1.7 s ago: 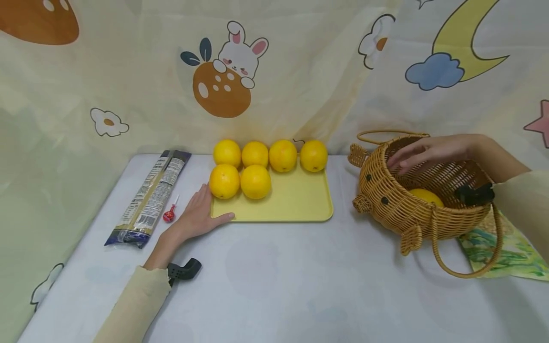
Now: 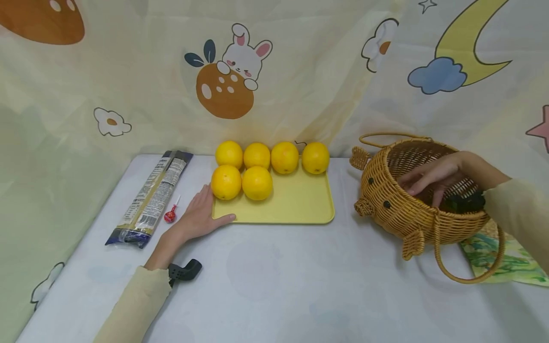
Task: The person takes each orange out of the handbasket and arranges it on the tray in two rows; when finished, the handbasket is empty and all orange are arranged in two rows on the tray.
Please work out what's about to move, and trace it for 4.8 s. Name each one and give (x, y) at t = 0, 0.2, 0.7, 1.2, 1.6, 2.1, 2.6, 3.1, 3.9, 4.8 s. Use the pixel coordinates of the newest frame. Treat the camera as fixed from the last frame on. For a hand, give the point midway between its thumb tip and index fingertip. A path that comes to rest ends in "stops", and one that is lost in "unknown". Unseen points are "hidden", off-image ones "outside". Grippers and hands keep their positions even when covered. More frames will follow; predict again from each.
orange: hidden hidden hidden hidden hidden hidden hidden hidden (405, 181) (403, 139)
right hand: (406, 188) (400, 187) (397, 198) (392, 192) (389, 186) (387, 189) (388, 183) (387, 182) (396, 174) (417, 124)

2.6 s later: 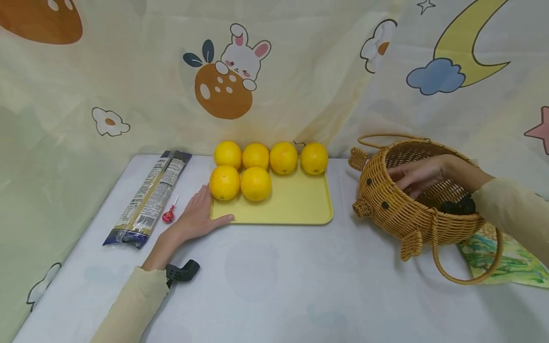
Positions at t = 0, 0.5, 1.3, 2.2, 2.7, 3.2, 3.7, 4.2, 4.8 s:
orange: hidden hidden (403, 182) (402, 139) (349, 158) (299, 163) (289, 172) (287, 182) (286, 184)
right hand: (387, 183) (386, 182) (394, 175) (415, 125) (351, 151) (304, 160) (295, 169) (291, 177) (292, 178)

